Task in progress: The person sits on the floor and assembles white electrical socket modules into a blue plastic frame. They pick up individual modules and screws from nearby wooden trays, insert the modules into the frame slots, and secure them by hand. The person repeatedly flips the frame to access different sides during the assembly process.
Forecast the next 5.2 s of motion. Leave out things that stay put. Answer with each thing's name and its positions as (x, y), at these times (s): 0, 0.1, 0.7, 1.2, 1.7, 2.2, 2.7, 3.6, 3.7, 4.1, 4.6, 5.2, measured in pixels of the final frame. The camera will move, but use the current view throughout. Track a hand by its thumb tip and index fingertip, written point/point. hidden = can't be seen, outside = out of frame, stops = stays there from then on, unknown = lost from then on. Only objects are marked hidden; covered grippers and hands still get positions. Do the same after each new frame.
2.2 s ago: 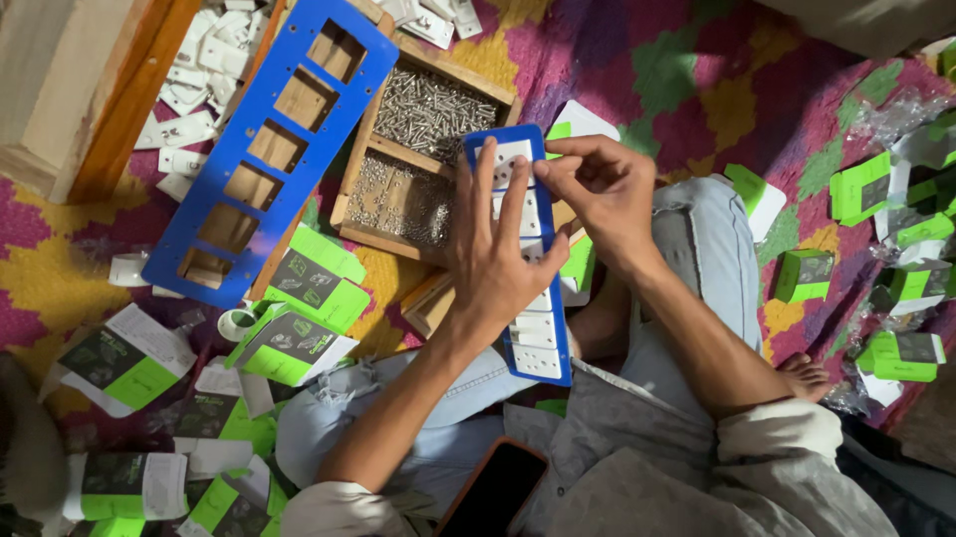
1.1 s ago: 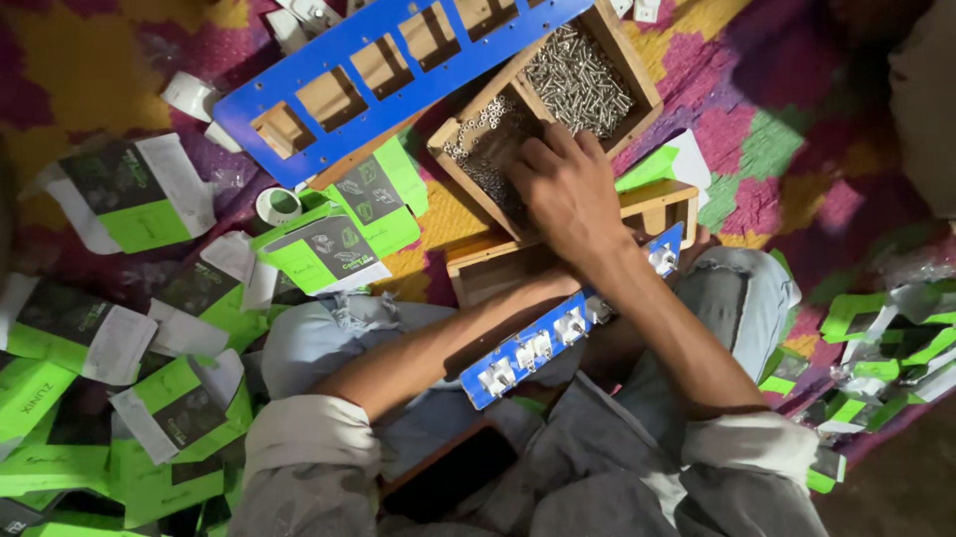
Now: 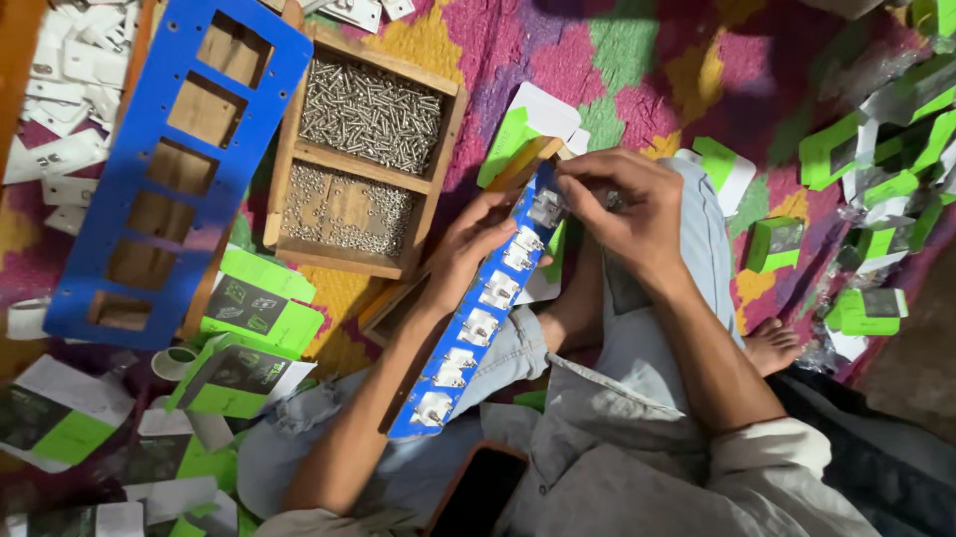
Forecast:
left hand: (510, 223)/(529, 198) (506, 223)/(521, 197) (511, 223)/(514, 196) (505, 221)/(509, 189) (506, 219)/(510, 194) (505, 216)/(518, 190) (505, 219)/(519, 193) (508, 216)/(519, 196) (508, 215)/(518, 195) (506, 214)/(518, 189) (509, 215)/(522, 185) (511, 218)/(524, 193)
right hand: (573, 187)/(576, 172) (564, 187)/(564, 174) (541, 199)/(547, 188) (533, 198)/(540, 183) (533, 184)/(554, 156) (532, 189)/(527, 145) (537, 183)/(525, 146) (535, 188)/(522, 142) (535, 183)/(523, 140) (530, 196)/(524, 136) (533, 193)/(527, 137) (546, 175)/(531, 139)

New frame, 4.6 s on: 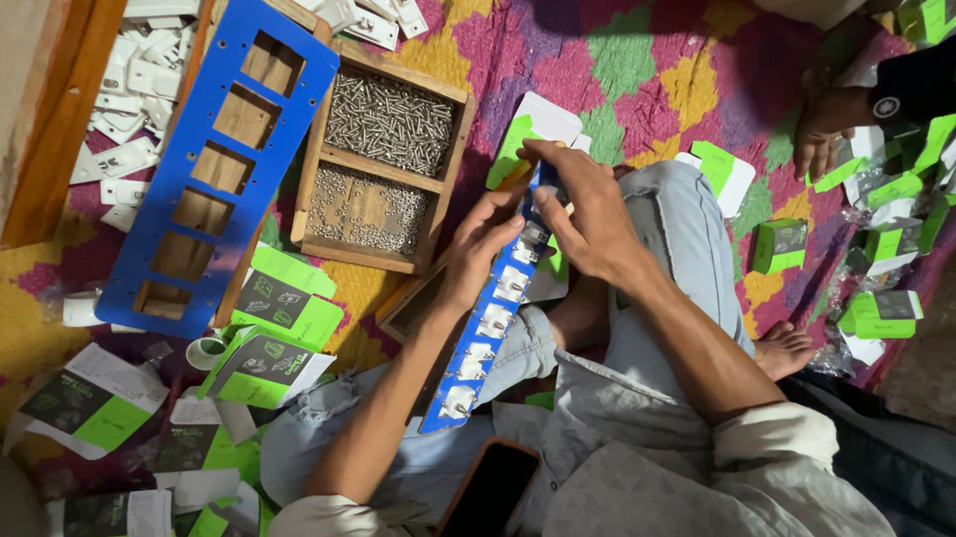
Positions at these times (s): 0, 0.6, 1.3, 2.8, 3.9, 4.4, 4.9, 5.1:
blue frame filled with white sockets: (494, 298) (491, 300) (486, 277) (508, 263) (499, 252) (498, 251) (505, 252) (514, 251)
left hand: (517, 217)/(529, 190) (519, 220)/(531, 196) (480, 209)/(500, 159) (277, 150)/(318, 106) (234, 143)/(306, 122) (265, 125)/(322, 105) (287, 112)/(330, 94) (441, 170)/(439, 115)
right hand: (539, 194)/(532, 142) (551, 176)/(536, 143) (577, 187)/(561, 144) (546, 285)/(528, 216) (540, 255)/(480, 223) (534, 245)/(477, 215) (542, 255)/(491, 225) (545, 266)/(500, 229)

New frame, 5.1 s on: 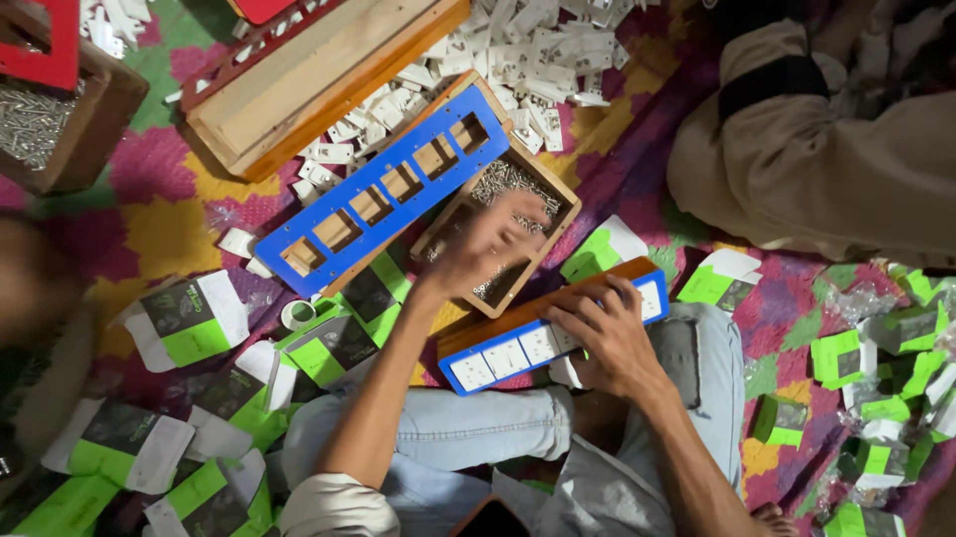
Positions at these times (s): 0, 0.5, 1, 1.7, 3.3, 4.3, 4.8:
blue frame filled with white sockets: (554, 334) (559, 321) (572, 252) (566, 236) (556, 217) (570, 135) hidden
long wooden switchboard box: (538, 309) (555, 294) (544, 230) (541, 216) (558, 194) (500, 161) hidden
left hand: (541, 239)/(543, 204) (546, 339)/(540, 297) (554, 285)/(557, 239) (549, 266)/(559, 223) (540, 291)/(543, 227) (528, 188)/(547, 169) (550, 176)/(544, 189)
right hand: (574, 358)/(550, 310) (584, 337)/(572, 291) (567, 309)/(573, 259) (549, 325)/(550, 271) (559, 315)/(563, 280) (591, 273)/(590, 215) unknown

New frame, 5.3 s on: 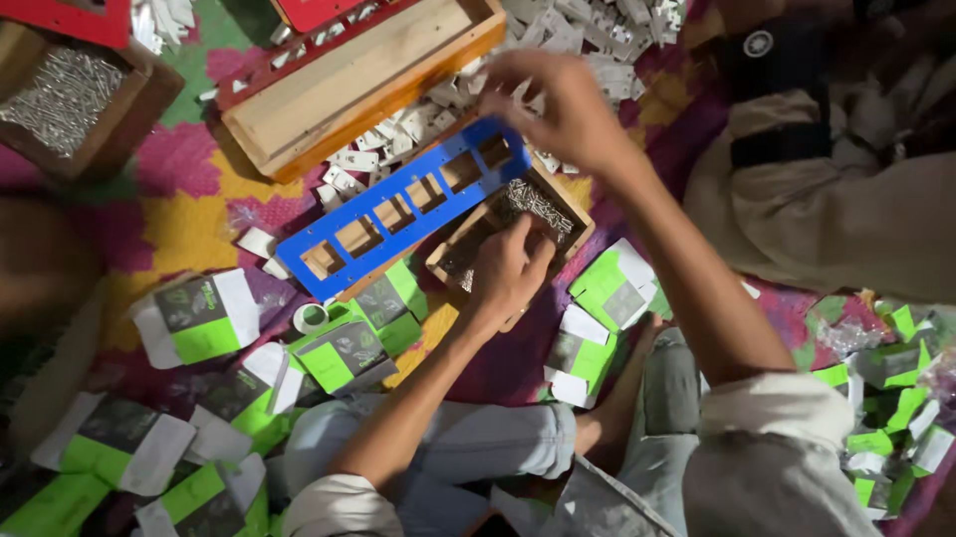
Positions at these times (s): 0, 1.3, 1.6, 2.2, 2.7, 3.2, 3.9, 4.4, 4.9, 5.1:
blue frame with open slots: (403, 207) (489, 296) (554, 393) (550, 354) (569, 298) (570, 293) (569, 286) (588, 293) (627, 303) (627, 304)
long wooden switchboard box: (409, 218) (485, 347) (554, 362) (543, 324) (550, 349) stops
white socket module: hidden hidden hidden hidden hidden hidden (652, 249) (539, 283) (550, 290) (549, 283)
left hand: (571, 220)/(561, 216) (560, 219)/(549, 209) (529, 193)/(539, 200) (518, 205)/(523, 208) (551, 265)/(566, 258) (551, 221)/(549, 253) (529, 222)/(546, 252) (511, 241)/(538, 254) (524, 246)/(565, 261) (553, 270)/(563, 262)

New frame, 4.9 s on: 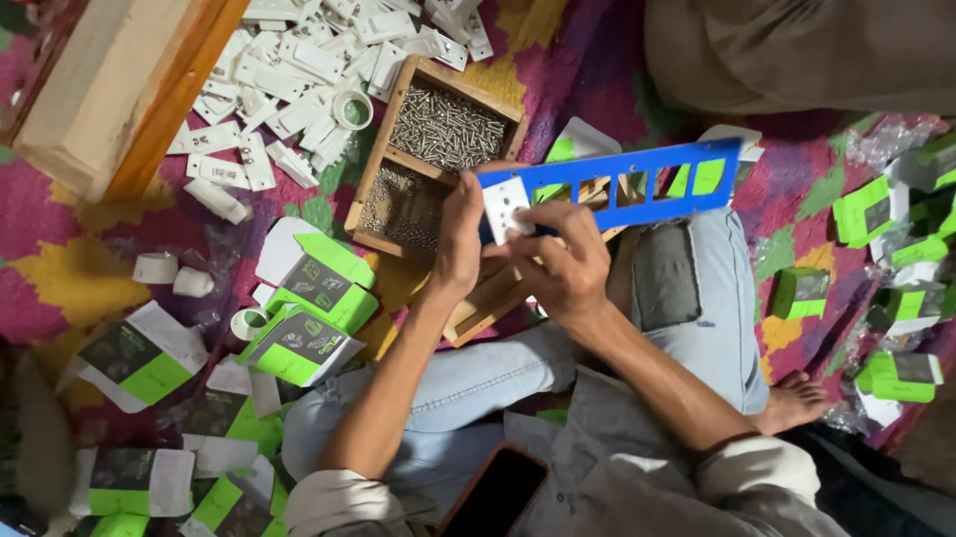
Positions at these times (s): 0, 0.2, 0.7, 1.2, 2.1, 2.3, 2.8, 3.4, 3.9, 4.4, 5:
blue frame with open slots: (605, 191) (606, 191) (639, 224) (645, 226) (639, 230) (640, 231) (643, 230) (641, 227) (636, 226) (652, 214) (698, 240)
white socket module: (508, 209) (507, 200) (553, 223) (557, 228) (541, 237) (541, 236) (547, 236) (546, 234) (542, 233) (530, 196) (546, 217)
left hand: (461, 169)/(520, 166) (506, 184)/(520, 167) (572, 219)/(567, 188) (577, 223)/(568, 200) (556, 235)/(551, 215) (556, 235)/(552, 211) (558, 242)/(555, 206) (561, 240)/(560, 207) (556, 240)/(555, 205) (549, 225)/(495, 157) (583, 262)/(545, 188)
right hand: (507, 239)/(521, 236) (514, 242)/(522, 237) (458, 140)/(428, 103) (418, 111)/(402, 107) (595, 213)/(591, 202) (595, 218)/(589, 210) (560, 233)/(567, 213) (561, 214)/(598, 185) (554, 215)/(576, 179) (617, 259)/(600, 159) (620, 273)/(604, 186)

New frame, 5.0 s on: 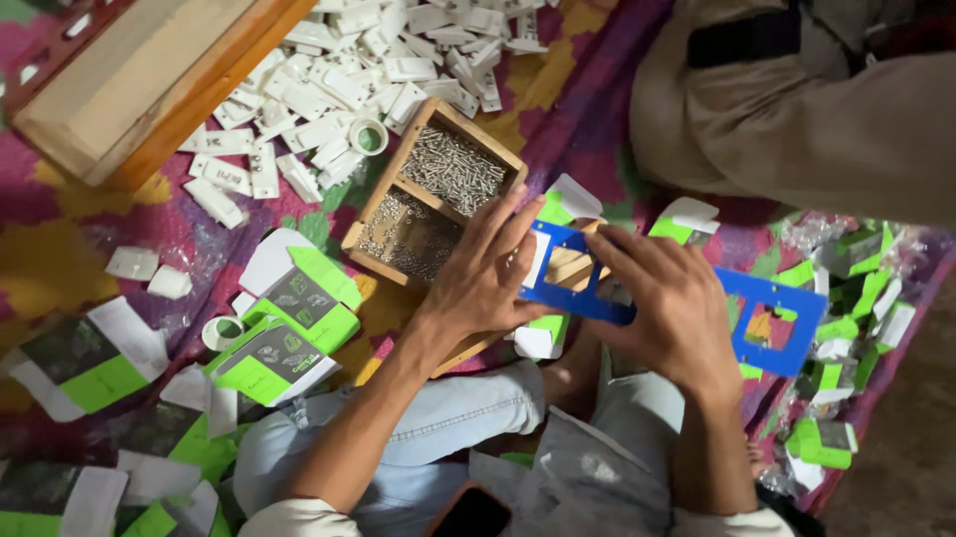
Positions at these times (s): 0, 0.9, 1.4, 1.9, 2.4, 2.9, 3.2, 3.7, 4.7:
blue frame with open slots: (669, 292) (298, 118) (328, 114) (444, 136) (450, 167) (459, 170) (462, 174) (463, 172) (445, 165)
white socket module: (533, 258) (367, 169) (389, 179) (480, 227) (486, 248) (488, 251) (490, 254) (489, 253) (478, 248)
left hand: (561, 305)/(535, 231) (260, 161)/(373, 108) (287, 154)/(405, 114) (410, 194)/(504, 186) (418, 221)/(501, 219) (421, 225)/(485, 214) (428, 224)/(478, 212) (425, 221)/(476, 205) (407, 217)/(466, 191)
right hand: (598, 317)/(591, 235) (407, 223)/(379, 195) (399, 216)/(389, 181) (541, 257)/(545, 243) (540, 260)/(537, 246) (523, 254)/(522, 236) (518, 252)/(519, 236) (517, 251)/(522, 236) (499, 277)/(508, 239)

